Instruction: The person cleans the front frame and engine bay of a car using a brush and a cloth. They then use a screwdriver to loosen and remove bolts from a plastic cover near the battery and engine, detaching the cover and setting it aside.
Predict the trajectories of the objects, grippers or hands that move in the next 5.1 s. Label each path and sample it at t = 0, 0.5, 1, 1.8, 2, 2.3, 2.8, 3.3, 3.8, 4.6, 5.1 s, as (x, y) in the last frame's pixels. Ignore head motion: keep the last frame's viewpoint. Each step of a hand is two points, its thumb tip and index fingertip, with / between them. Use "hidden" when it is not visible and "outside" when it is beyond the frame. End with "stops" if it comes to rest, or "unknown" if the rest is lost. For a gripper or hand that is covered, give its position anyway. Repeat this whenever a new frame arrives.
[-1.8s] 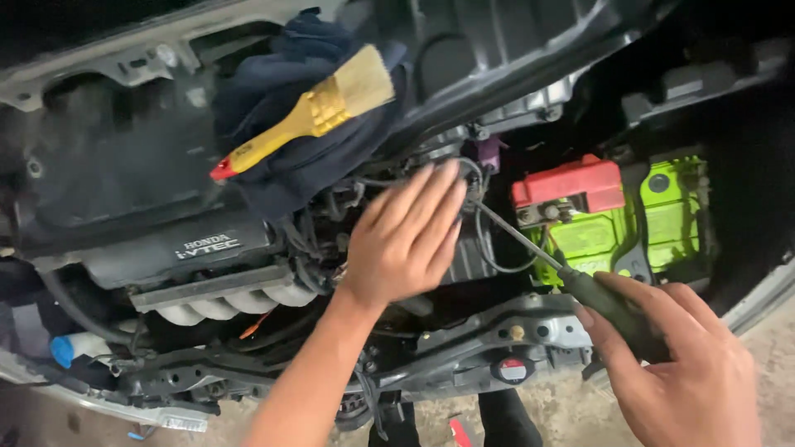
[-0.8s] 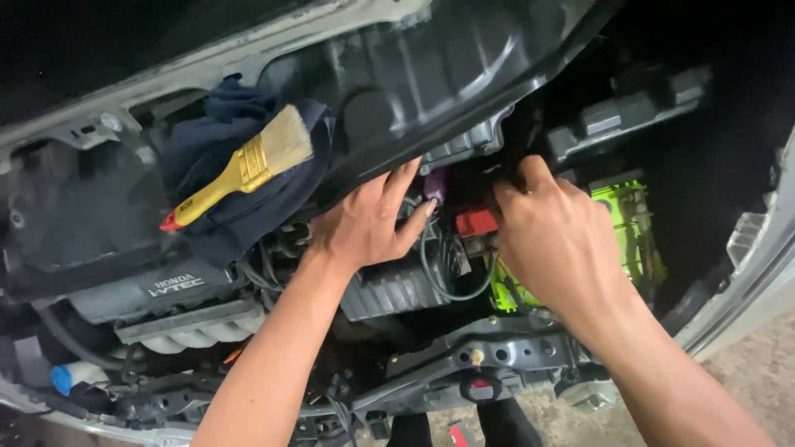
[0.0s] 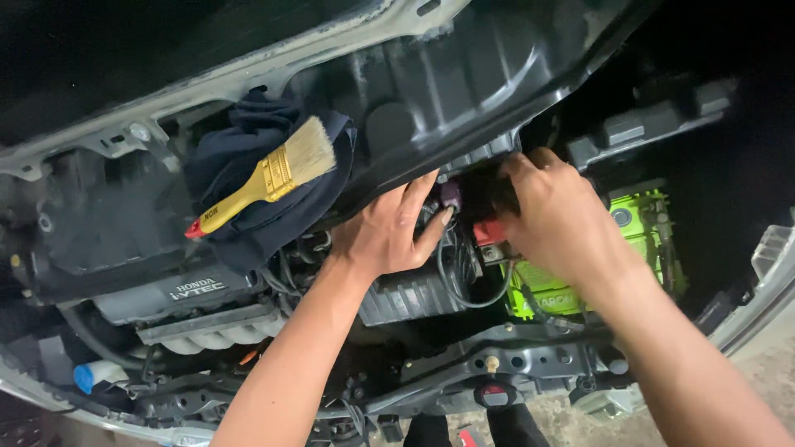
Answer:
black-handled screwdriver: (499, 195) (472, 199) (470, 200) (466, 197) (464, 197) (465, 199) (457, 204) (475, 199) (476, 198) (478, 195) (592, 254)
left hand: (441, 215)/(442, 157) (443, 212)/(442, 149) (442, 214)/(441, 154) (443, 211)/(443, 152) (440, 212)/(440, 152) (440, 212)/(440, 155) (440, 213)/(442, 154) (442, 211)/(454, 158) (488, 226)/(507, 210) (468, 145)/(529, 101) (488, 184)/(533, 100)
right hand: (503, 218)/(505, 177) (483, 230)/(486, 190) (485, 230)/(491, 191) (479, 225)/(479, 184) (484, 217)/(481, 197) (486, 219)/(487, 197) (472, 234)/(472, 190) (490, 227)/(490, 188) (491, 208)/(494, 183) (487, 215)/(495, 202) (614, 298)/(634, 260)

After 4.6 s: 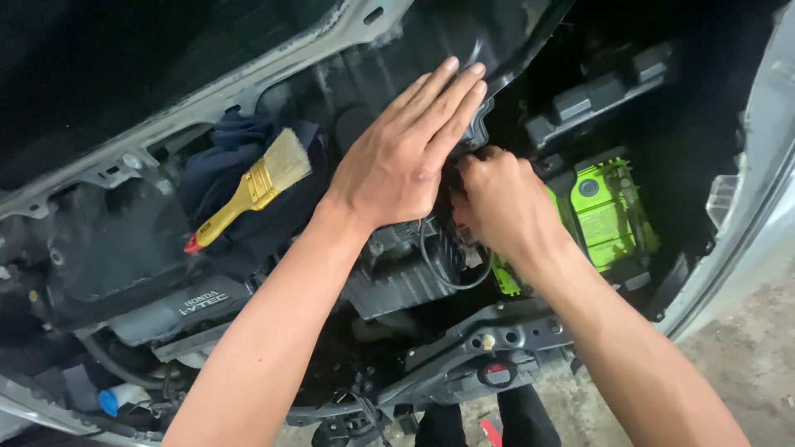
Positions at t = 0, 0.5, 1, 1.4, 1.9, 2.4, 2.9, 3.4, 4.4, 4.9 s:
black-handled screwdriver: (457, 181) (563, 223) (639, 225) (621, 214) (602, 273) (567, 264) (781, 90) (666, 72) (628, 171) (604, 200)
left hand: (434, 135)/(482, 87) (462, 170)/(486, 86) (451, 170)/(484, 89) (470, 188)/(481, 89) (469, 194)/(484, 84) (469, 189)/(489, 75) (472, 166)/(483, 76) (508, 94)/(506, 40) (495, 114)/(509, 39) (511, 90)/(507, 40)
right hand: (467, 199)/(474, 186) (587, 260)/(603, 223) (662, 270)/(668, 226) (640, 252)/(628, 204) (632, 318)/(618, 271) (579, 306)/(580, 258) outside (681, 95)/(672, 55) (667, 201)/(662, 171) (631, 227)/(638, 201)

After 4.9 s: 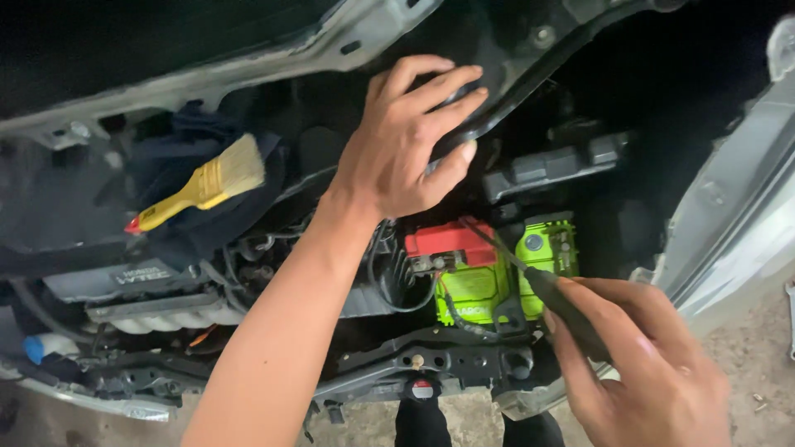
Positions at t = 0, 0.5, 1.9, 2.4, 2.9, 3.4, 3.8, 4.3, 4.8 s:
black-handled screwdriver: (534, 276) (484, 285) (444, 230) (460, 228) (436, 222) (429, 217) (438, 215) (426, 220) (420, 218)
left hand: (475, 151)/(484, 97) (393, 191)/(407, 139) (384, 209)/(402, 140) stops
right hand: (550, 307)/(562, 285) (507, 331)/(506, 289) (459, 251)/(446, 217) (462, 238)/(458, 208) (446, 239)/(437, 208) (434, 231)/(428, 208) (442, 235)/(441, 197) (422, 240)/(434, 220) (411, 224)/(434, 223)

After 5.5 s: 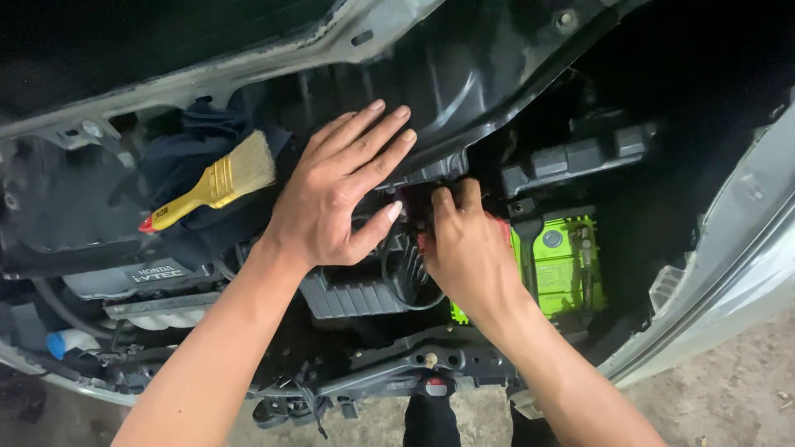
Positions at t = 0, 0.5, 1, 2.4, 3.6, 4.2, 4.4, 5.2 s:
black-handled screwdriver: (430, 214) hidden hidden (635, 243) (605, 181) (564, 196) (569, 209) (552, 213)
left hand: (399, 209)/(417, 134) (398, 208)/(416, 135) (400, 207)/(417, 135) (494, 244)/(515, 213) (520, 214)/(522, 152) (521, 219)/(520, 151) (521, 216)/(520, 152) (520, 222)/(520, 155)
right hand: (429, 233)/(439, 206) (429, 227)/(437, 218) (429, 230)/(438, 220) (643, 267)/(668, 233) (585, 195)/(608, 172) (547, 219)/(568, 186) (570, 238)/(557, 188) (549, 234)/(546, 192)

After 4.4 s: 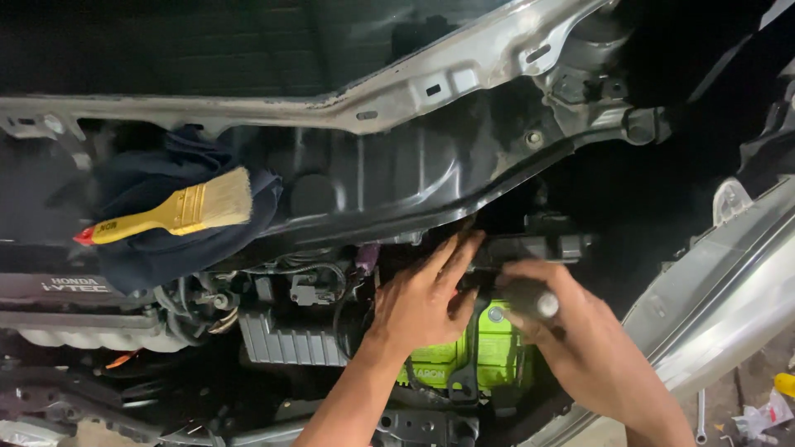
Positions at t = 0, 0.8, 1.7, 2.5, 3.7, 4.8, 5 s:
black-handled screwdriver: (514, 293) (500, 295) (511, 288) (519, 304) (493, 306) (547, 314) (564, 318)
left hand: (473, 290)/(480, 234) (470, 295)/(479, 236) (463, 290)/(477, 232) (464, 294)/(481, 233) (459, 298)/(480, 234) (430, 303)/(425, 278) (429, 303)/(424, 278)
right hand: (512, 320)/(507, 272) (495, 314)/(497, 275) (497, 306)/(511, 272) (496, 307)/(515, 281) (505, 327)/(481, 291) (538, 315)/(567, 300) (567, 307)/(596, 307)

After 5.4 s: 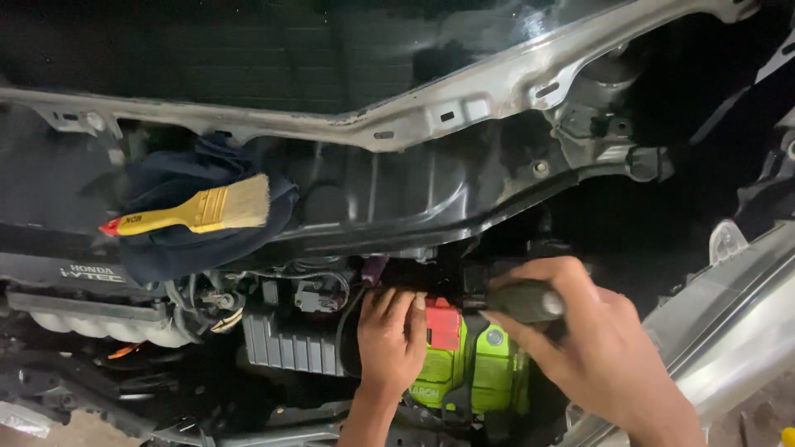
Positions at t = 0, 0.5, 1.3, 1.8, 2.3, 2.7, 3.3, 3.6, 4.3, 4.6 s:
black-handled screwdriver: (502, 300) (459, 293) (460, 317) (456, 318) (456, 311) (455, 318) (442, 313) (451, 315) (453, 312) (461, 316)
left hand: (416, 298)/(421, 306) (430, 306)/(437, 290) (439, 327)/(444, 315) (436, 325)/(452, 303) (449, 328)/(437, 285) (447, 330)/(454, 300) (447, 327)/(444, 276) (439, 316)/(456, 292) (447, 321)/(453, 294) (435, 324)/(457, 290)
right hand: (495, 326)/(518, 279) (456, 322)/(457, 282) (452, 334)/(443, 289) (436, 338)/(451, 309) (442, 323)/(439, 285) (430, 336)/(448, 293) (435, 323)/(417, 287) (416, 336)/(445, 295) (426, 325)/(457, 311) (432, 330)/(462, 303)

